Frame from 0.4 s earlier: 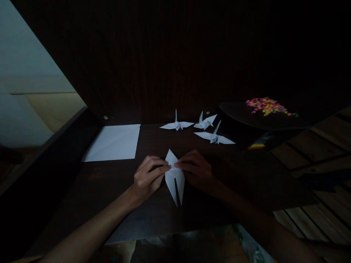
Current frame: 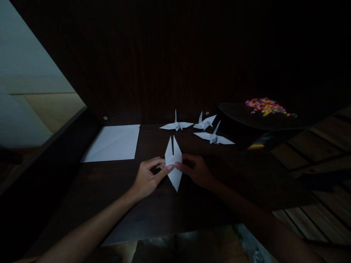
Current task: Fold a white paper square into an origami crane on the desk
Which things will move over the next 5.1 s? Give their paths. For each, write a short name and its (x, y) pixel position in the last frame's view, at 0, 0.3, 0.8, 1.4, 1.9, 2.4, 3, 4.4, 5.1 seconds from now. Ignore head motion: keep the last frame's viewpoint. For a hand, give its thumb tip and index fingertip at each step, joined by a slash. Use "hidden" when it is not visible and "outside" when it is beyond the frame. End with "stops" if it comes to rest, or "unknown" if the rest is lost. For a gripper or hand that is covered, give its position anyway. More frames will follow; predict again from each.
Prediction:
partly folded white paper crane: (174, 163) (173, 164) (172, 161) (172, 162) (172, 163) (173, 163) (173, 168) (181, 156) (182, 158)
left hand: (173, 168)/(173, 169) (174, 166)/(174, 169) (174, 164)/(174, 165) (175, 168)/(176, 166) (176, 168)/(176, 167) (174, 164)/(175, 167) (172, 165)/(169, 175) (171, 161)/(169, 170) (174, 164)/(172, 174)
right hand: (175, 164)/(178, 170) (174, 164)/(181, 170) (176, 157)/(178, 167) (175, 159)/(178, 166) (175, 160)/(179, 166) (176, 158)/(180, 166) (174, 165)/(181, 171) (176, 157)/(184, 169) (181, 152)/(177, 153)

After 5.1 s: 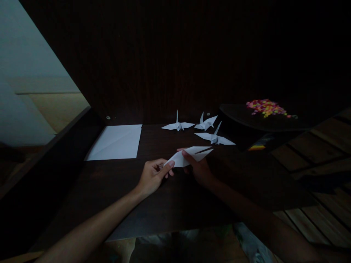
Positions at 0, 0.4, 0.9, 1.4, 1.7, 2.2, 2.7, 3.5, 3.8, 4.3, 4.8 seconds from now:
partly folded white paper crane: (184, 157) (184, 158) (186, 158) (185, 156) (184, 155) (182, 153) (183, 154) (179, 167) (175, 165) (172, 166) (174, 177)
left hand: (175, 163)/(173, 173) (176, 164)/(174, 175) (178, 165)/(178, 175) (174, 162)/(175, 172) (174, 162)/(175, 171) (173, 160)/(173, 169) (173, 160)/(173, 169) (175, 165)/(176, 168) (176, 164)/(172, 166) (177, 166)/(176, 166) (180, 178)/(179, 178)
right hand: (182, 151)/(178, 153) (183, 151)/(182, 158) (184, 150)/(187, 160) (182, 152)/(187, 166) (183, 152)/(190, 165) (182, 152)/(191, 170) (182, 156)/(191, 169) (178, 167)/(188, 180) (176, 165)/(183, 178) (177, 164)/(184, 173) (182, 157)/(180, 159)

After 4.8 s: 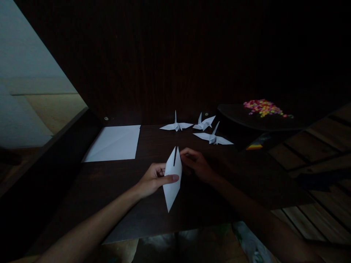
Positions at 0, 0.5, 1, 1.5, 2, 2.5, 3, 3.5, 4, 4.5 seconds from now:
partly folded white paper crane: (172, 178) (173, 182) (173, 181) (170, 170) (172, 170) (178, 173) (179, 173) stops
left hand: (179, 179)/(177, 178) (179, 184)/(178, 184) (180, 183)/(176, 183) (175, 169)/(174, 173) (170, 163)/(168, 177) (167, 161)/(170, 166) (166, 163)/(169, 162) (167, 165)/(169, 164) (167, 168)/(167, 163) (172, 169)/(168, 167)
right hand: (180, 157)/(178, 159) (181, 161)/(176, 155) (181, 160)/(179, 156) (174, 164)/(178, 168) (173, 164)/(177, 165) (176, 165)/(170, 161) (176, 166)/(172, 164) (177, 167)/(175, 167) (177, 165)/(176, 167) (174, 171)/(173, 174)

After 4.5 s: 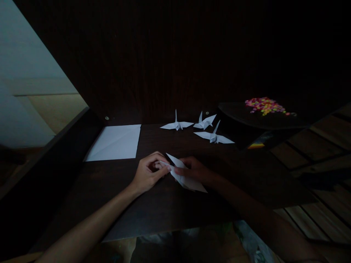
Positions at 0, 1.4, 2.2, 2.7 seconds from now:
partly folded white paper crane: (182, 174) (181, 168) stops
right hand: (174, 170)/(173, 174) (174, 165)/(175, 170) (175, 160)/(178, 169) (174, 162)/(174, 165)

